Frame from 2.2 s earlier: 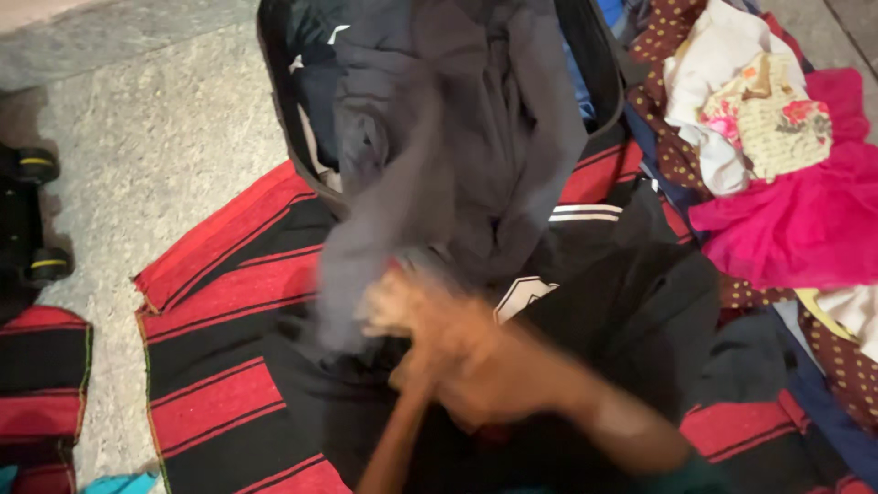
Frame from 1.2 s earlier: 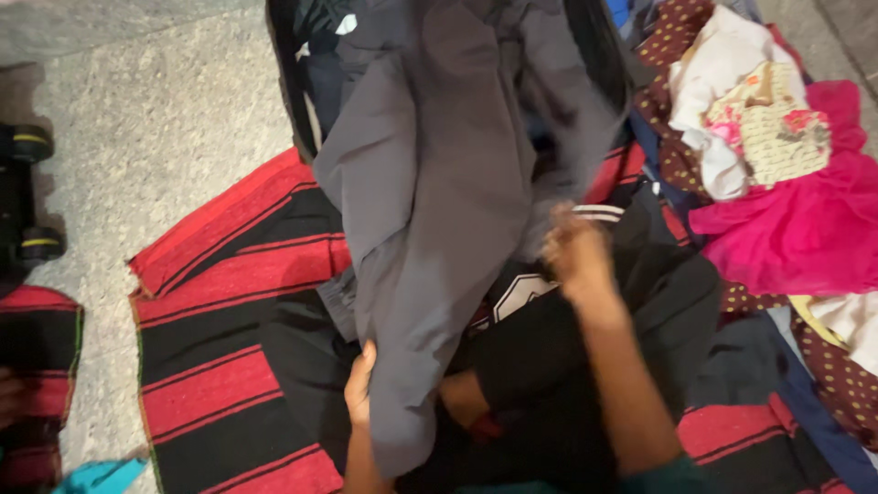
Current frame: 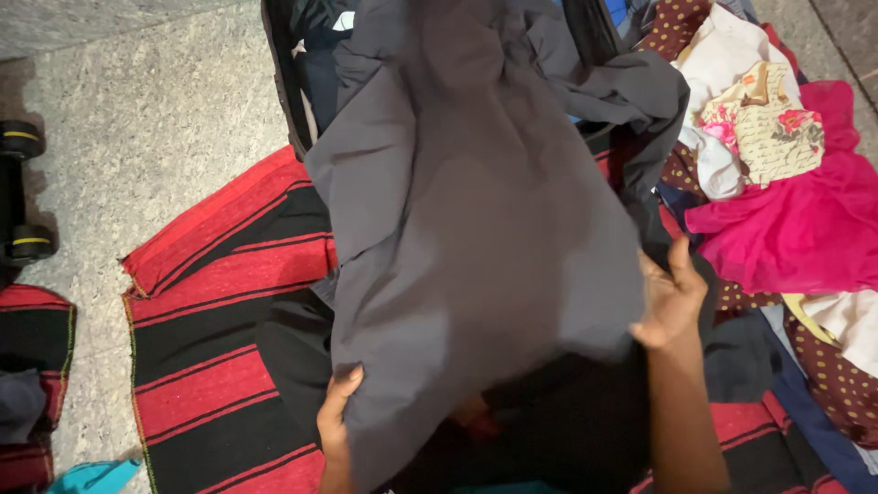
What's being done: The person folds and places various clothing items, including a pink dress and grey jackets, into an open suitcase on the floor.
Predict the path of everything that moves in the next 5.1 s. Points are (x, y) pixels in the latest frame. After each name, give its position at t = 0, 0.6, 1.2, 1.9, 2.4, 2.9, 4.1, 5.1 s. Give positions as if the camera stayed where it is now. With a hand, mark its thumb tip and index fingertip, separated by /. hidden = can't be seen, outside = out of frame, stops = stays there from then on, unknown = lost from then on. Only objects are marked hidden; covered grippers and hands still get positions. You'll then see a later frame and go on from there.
grey Porsche zip jacket: (469, 213) (481, 224) (490, 241) (487, 239) (491, 236) (488, 240) (474, 285) (459, 314)
left hand: (353, 374)/(378, 351) (346, 375)/(345, 347) (321, 339)/(295, 317) (370, 243)/(340, 203) (259, 197)/(258, 218) unknown
right hand: (665, 242)/(607, 226) (639, 287)/(629, 265) (691, 373)/(732, 330) (646, 300)/(707, 259) (644, 302)/(704, 262) (645, 306)/(705, 265) (679, 393)/(694, 379) (592, 367)/(606, 321)

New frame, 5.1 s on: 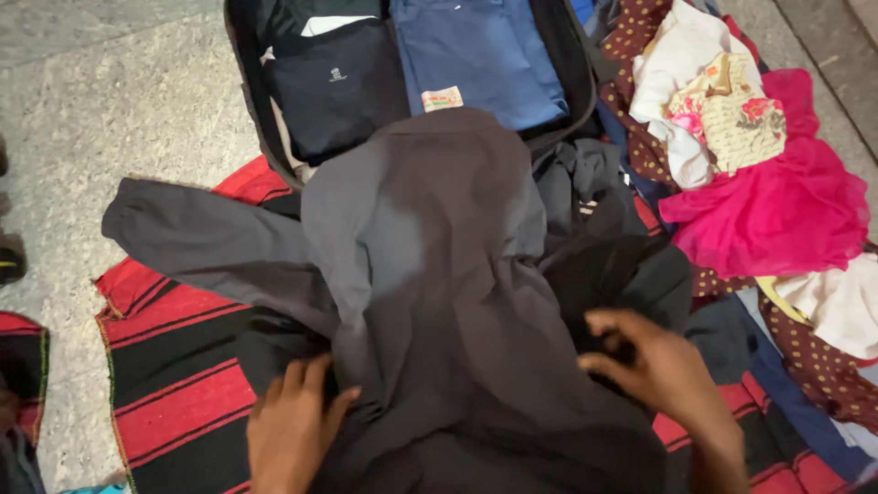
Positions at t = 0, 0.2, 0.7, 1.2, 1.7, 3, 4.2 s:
grey Porsche zip jacket: (446, 316) (450, 315) (456, 298) (436, 307) (476, 334) (512, 256) (420, 160)
left hand: (360, 391)/(332, 358) (402, 332)/(373, 301) (429, 296)/(409, 265) (455, 352)/(448, 322) (449, 353)/(450, 332) (323, 175)/(325, 145) (441, 289)/(418, 271)
right hand: (580, 363)/(592, 317) (534, 294)/(561, 241) (492, 246)/(497, 231) (453, 389)/(452, 357) (545, 295)/(542, 256) (546, 171)/(559, 146) (352, 406)/(315, 346)

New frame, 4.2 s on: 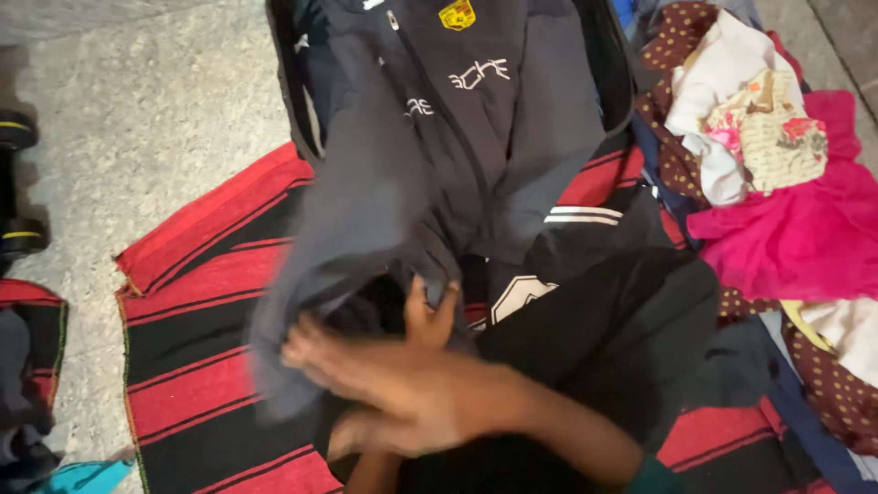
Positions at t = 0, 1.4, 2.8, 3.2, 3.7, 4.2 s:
grey Porsche zip jacket: (439, 158) (450, 181) (476, 213) (484, 226) (493, 227) (472, 287)
left hand: (451, 287)/(428, 268) (410, 291)/(425, 281) (314, 295)/(263, 272) (182, 281)/(159, 272) (391, 337)/(364, 318) (325, 456)/(296, 426)
right hand: (367, 403)/(332, 341) (601, 210)/(601, 197) (632, 302)/(676, 271) (704, 310)/(712, 303) (681, 335)/(718, 326) (687, 441)/(696, 436)

